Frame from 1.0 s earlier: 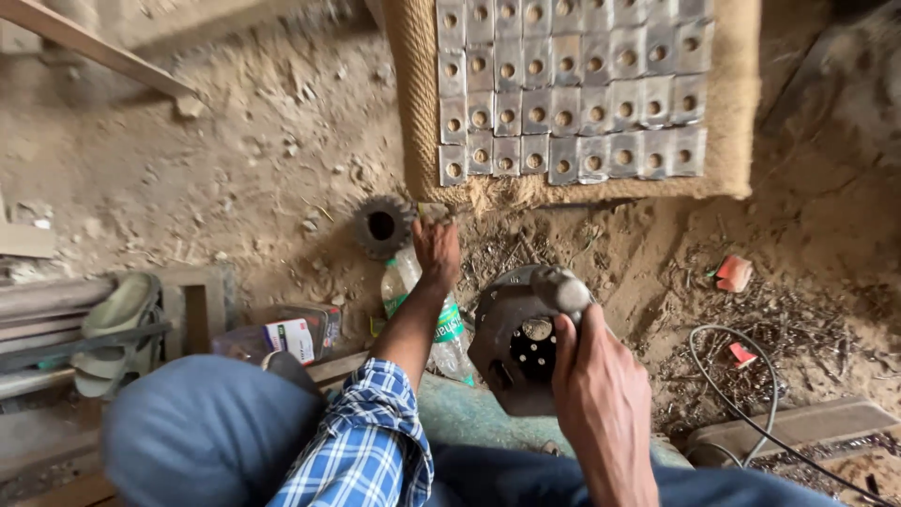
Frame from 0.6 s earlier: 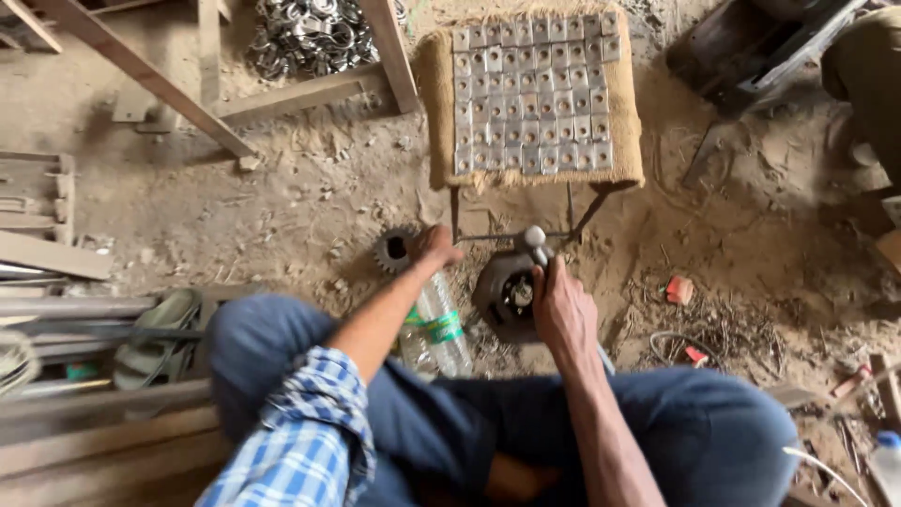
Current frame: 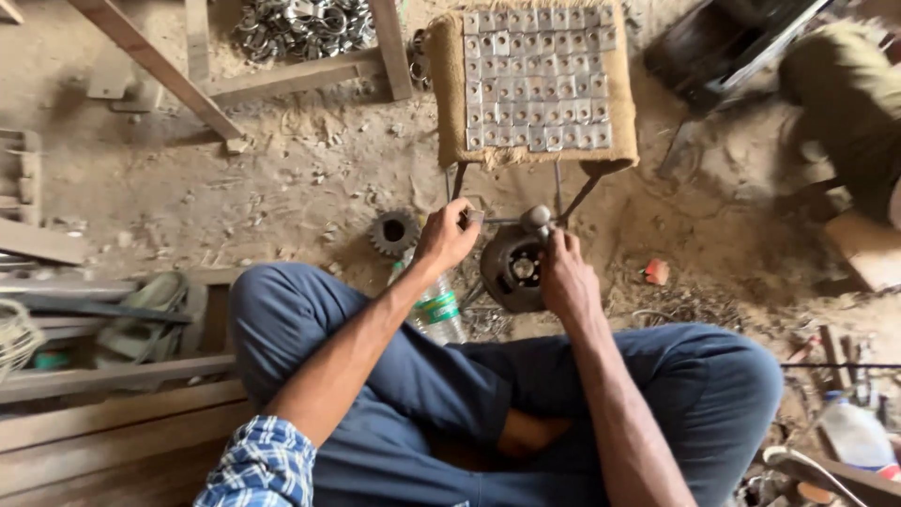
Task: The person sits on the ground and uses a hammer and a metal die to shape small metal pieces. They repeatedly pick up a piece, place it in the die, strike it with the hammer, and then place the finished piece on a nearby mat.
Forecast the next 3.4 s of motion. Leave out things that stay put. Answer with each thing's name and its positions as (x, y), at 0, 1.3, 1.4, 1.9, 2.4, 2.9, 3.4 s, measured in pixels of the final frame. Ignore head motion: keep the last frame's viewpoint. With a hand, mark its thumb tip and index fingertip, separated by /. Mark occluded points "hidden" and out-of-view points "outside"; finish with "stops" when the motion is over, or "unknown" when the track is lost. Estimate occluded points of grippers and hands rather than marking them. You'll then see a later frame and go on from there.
ball-peen hammer: (541, 225) (542, 225) (541, 224) (538, 223) (540, 223) (519, 235) (538, 226)
small metal plate with hole: (472, 218) (485, 222) (482, 224) (505, 242) stops
bunch of small metal pieces: (465, 220) (480, 228) (476, 227) (476, 232) (481, 220) (480, 208) (476, 202)
left hand: (477, 223)/(471, 218) (494, 233)/(490, 223) (492, 231)/(488, 221) (496, 237)/(495, 229) (490, 208)/(495, 210) (478, 196)/(487, 198) (470, 191)/(479, 192)
right hand: (542, 256)/(556, 231) (538, 249)/(558, 232) (537, 247)/(552, 229) (536, 237)/(556, 190) (543, 234)/(553, 194) (535, 252)/(522, 210) (547, 235)/(543, 211)

